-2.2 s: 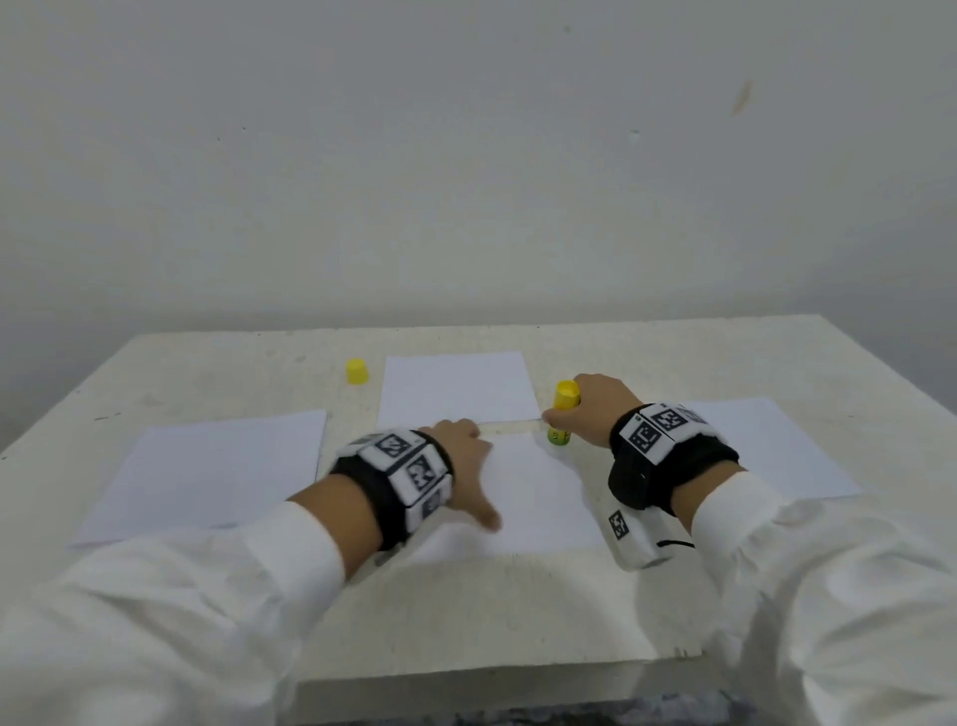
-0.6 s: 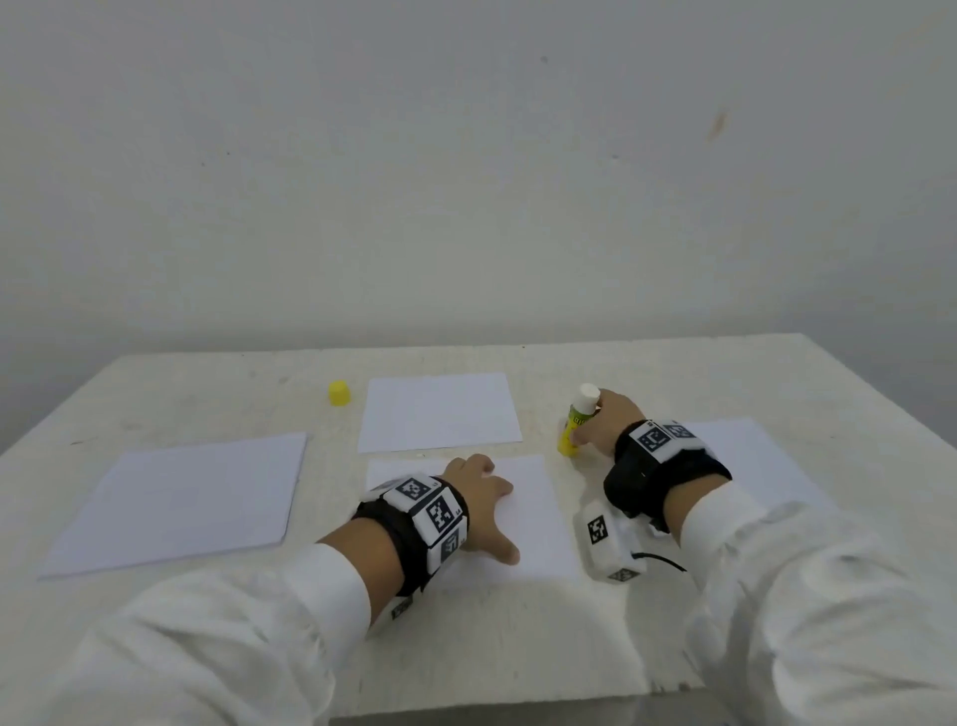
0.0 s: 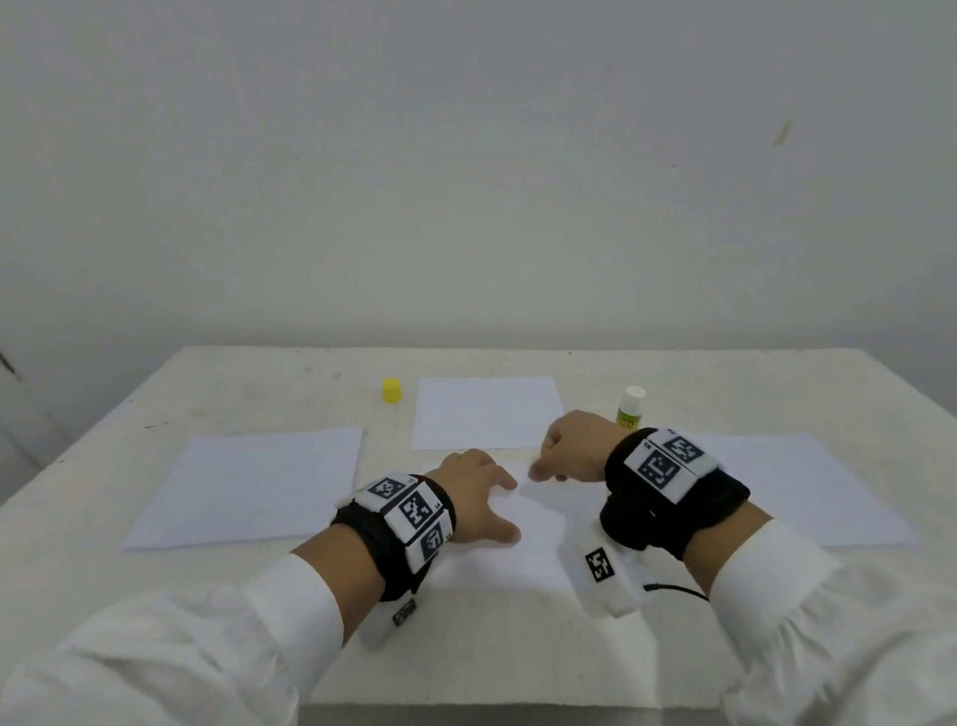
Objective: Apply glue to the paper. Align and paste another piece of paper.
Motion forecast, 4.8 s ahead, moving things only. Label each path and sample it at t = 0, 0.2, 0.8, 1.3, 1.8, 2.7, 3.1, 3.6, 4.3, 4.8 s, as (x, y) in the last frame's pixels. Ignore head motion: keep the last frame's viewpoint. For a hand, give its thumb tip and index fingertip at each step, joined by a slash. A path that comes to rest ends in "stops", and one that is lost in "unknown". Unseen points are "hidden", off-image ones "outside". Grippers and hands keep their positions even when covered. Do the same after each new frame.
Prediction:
white paper sheet: (251, 485) (251, 485) (266, 482) (343, 427) (521, 496) (513, 521) (513, 523) (513, 522) (519, 524) (494, 525)
left hand: (520, 530)/(513, 477) (366, 501)/(354, 462) (209, 506)/(227, 486) (274, 457)/(284, 448) (436, 520)/(443, 509) (436, 557)/(438, 534) (437, 560)/(437, 537) (435, 560)/(439, 536) (432, 560)/(436, 538) (434, 559)/(437, 476)
right hand: (533, 470)/(556, 473) (394, 470)/(423, 468) (314, 507)/(348, 457) (414, 430)/(418, 433) (603, 520)/(610, 514) (603, 546)/(618, 539) (603, 547)/(618, 542) (601, 537)/(622, 538) (606, 545)/(627, 542) (526, 552)/(556, 504)

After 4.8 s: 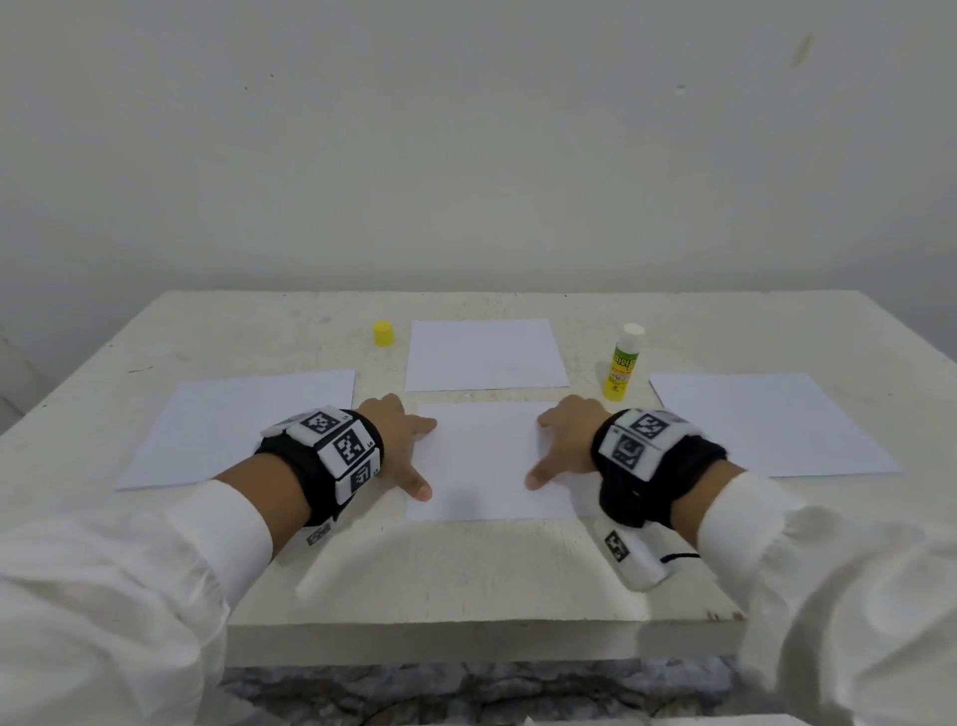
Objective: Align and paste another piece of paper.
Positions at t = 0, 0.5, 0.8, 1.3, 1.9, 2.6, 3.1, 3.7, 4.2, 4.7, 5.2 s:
left hand: (431, 494)/(432, 417) (432, 493)/(431, 411) (435, 497)/(428, 416) (543, 511)/(531, 407) (418, 517)/(432, 404) (418, 517)/(431, 405) (444, 502)/(419, 436) (446, 496)/(432, 407) (445, 501)/(431, 386) (450, 457)/(415, 361) (426, 460)/(427, 431)
right hand: (522, 486)/(552, 441) (507, 507)/(509, 400) (572, 504)/(562, 401) (570, 504)/(559, 399) (500, 511)/(498, 434) (586, 507)/(574, 402) (600, 511)/(565, 403) (598, 514)/(562, 404) (597, 510)/(563, 404) (597, 509)/(565, 408) (579, 502)/(569, 423)

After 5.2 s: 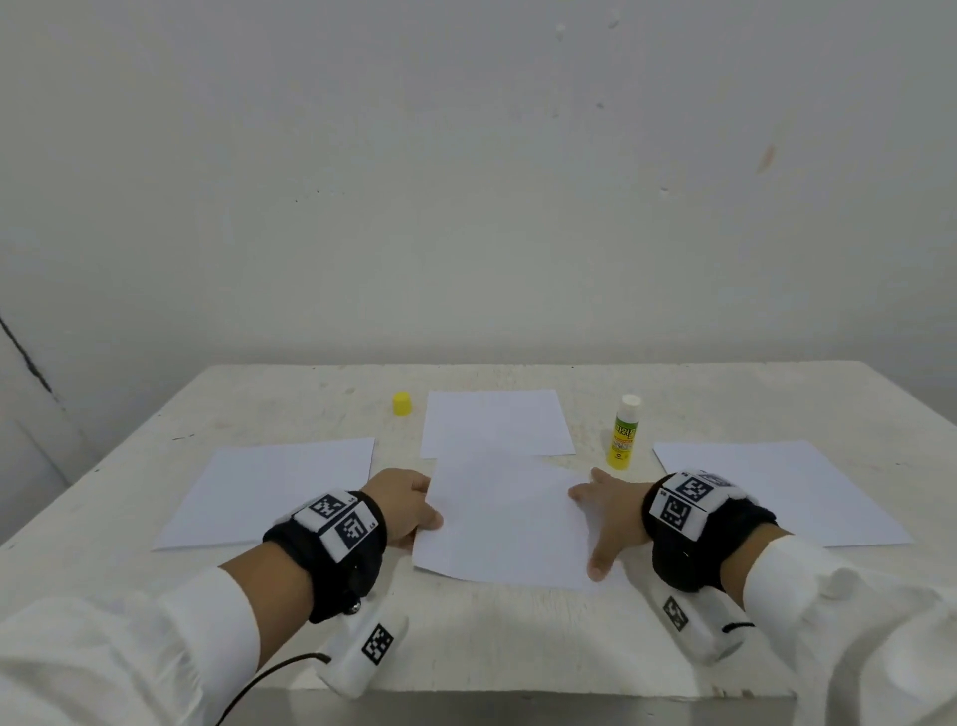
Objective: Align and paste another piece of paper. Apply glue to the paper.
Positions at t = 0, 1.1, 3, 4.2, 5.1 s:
yellow glue stick: (624, 433) (624, 433) (624, 433) (517, 429) (535, 451)
white paper sheet: (505, 519) (488, 422) stops
white paper sheet: (785, 488) (785, 488) (737, 547) (472, 531) (472, 531)
left hand: (436, 524)/(439, 496) (418, 434)/(422, 420) (649, 527)/(646, 503) (459, 577)/(465, 521) (442, 567)/(448, 509)
right hand: (584, 570)/(575, 489) (546, 432)/(553, 424) (786, 533)/(798, 541) (500, 436)/(523, 437) (519, 449)/(545, 451)

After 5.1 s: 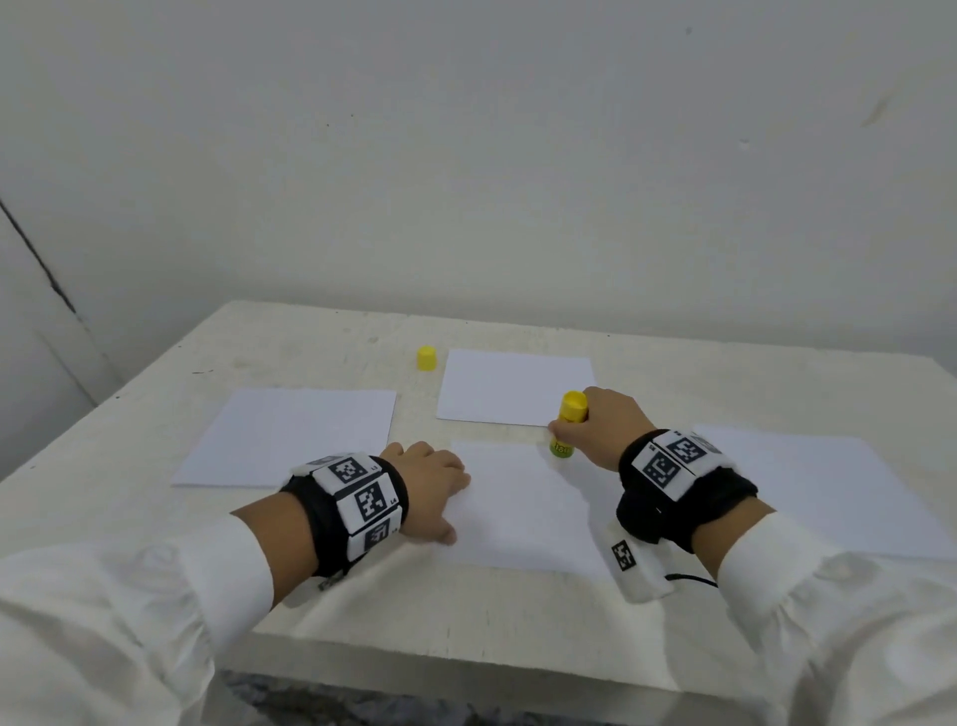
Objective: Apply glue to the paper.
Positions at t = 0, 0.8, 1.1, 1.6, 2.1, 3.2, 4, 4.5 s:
yellow glue stick: (568, 424) (475, 431) (465, 454) (494, 511) (647, 519) (630, 438) (707, 421) (675, 426)
left hand: (461, 532)/(469, 473) (456, 569)/(461, 450) (448, 566)/(456, 466) (444, 562)/(464, 448) (446, 560)/(463, 451) (597, 554)/(580, 469) (595, 554)/(582, 464) (592, 548)/(581, 470)
right hand: (551, 420)/(580, 425) (458, 432)/(486, 432) (442, 455)/(476, 455) (473, 516)/(505, 515) (627, 522)/(647, 518) (610, 435)/(640, 438) (697, 440)/(691, 419) (663, 445)/(677, 419)

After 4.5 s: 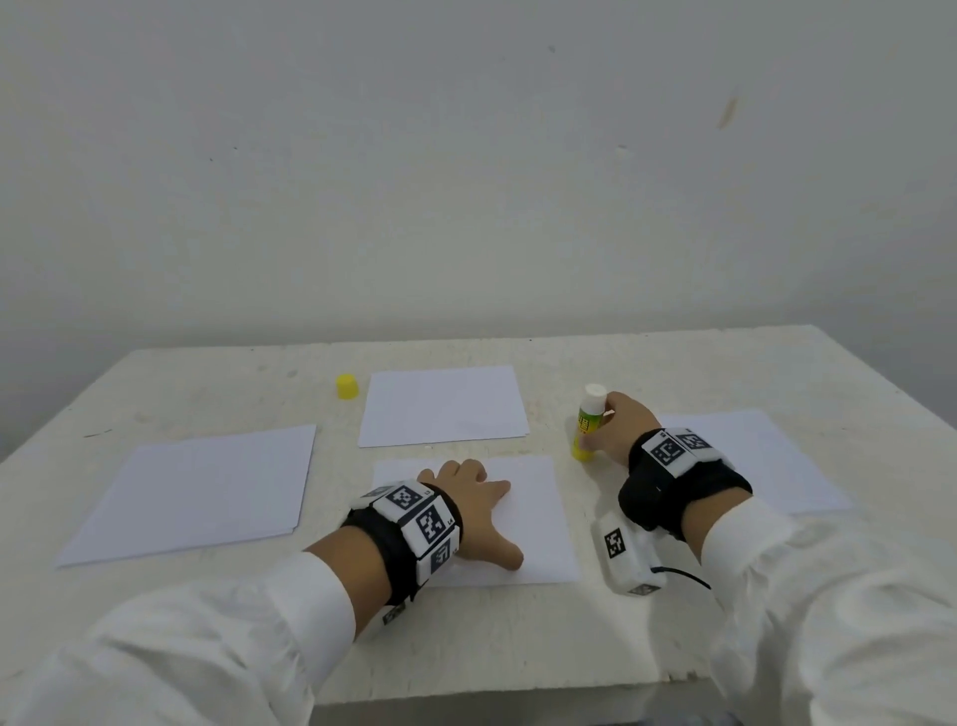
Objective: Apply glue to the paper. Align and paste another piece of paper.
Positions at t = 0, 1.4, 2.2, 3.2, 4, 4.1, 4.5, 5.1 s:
white paper sheet: (202, 491) (207, 489) (456, 466) (468, 507) (475, 496) stops
left hand: (518, 556)/(506, 479) (137, 530)/(116, 516) (375, 511)/(383, 485) (384, 546)/(386, 527) (396, 513)/(404, 495) (392, 519)/(400, 501) (388, 516)/(397, 491) (385, 529)/(395, 501)
right hand: (581, 442)/(592, 414) (254, 519)/(298, 461) (542, 501)/(554, 492) (559, 545)/(574, 539) (561, 523)/(570, 527) stops

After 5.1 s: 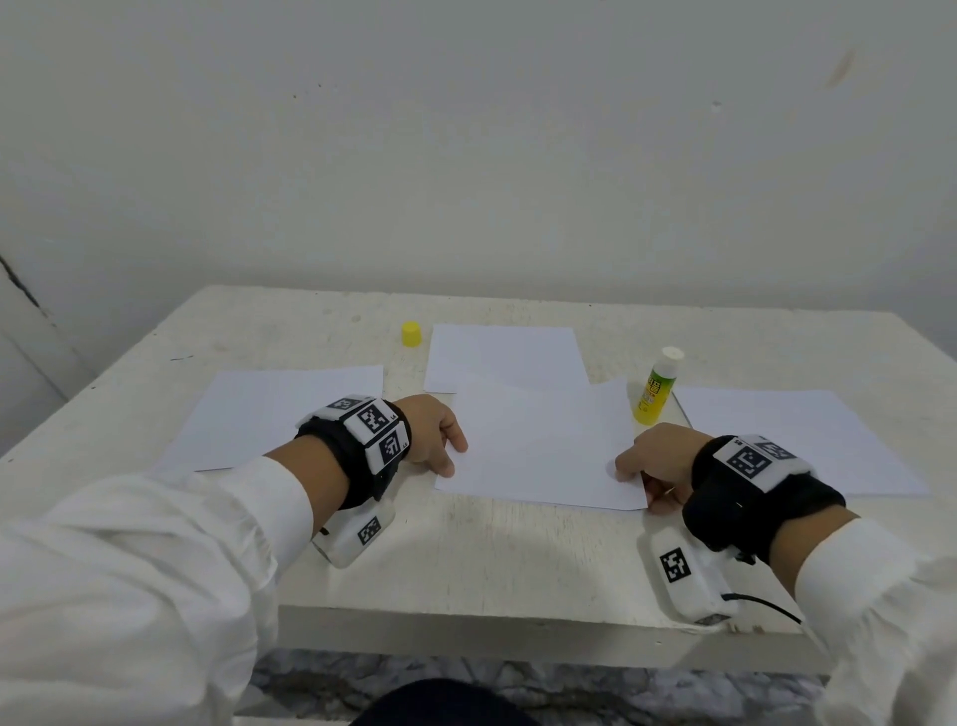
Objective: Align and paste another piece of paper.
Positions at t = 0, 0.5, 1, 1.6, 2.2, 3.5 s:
left hand: (452, 468)/(460, 445) (451, 469)/(459, 447) (451, 470)/(458, 448) (447, 472)/(456, 450) (449, 473)/(457, 419) (499, 505)/(491, 399)
right hand: (620, 480)/(630, 481) (619, 481)/(632, 481) (617, 478)/(641, 480) (622, 491)/(645, 480) (607, 482)/(600, 438) (575, 505)/(572, 413)

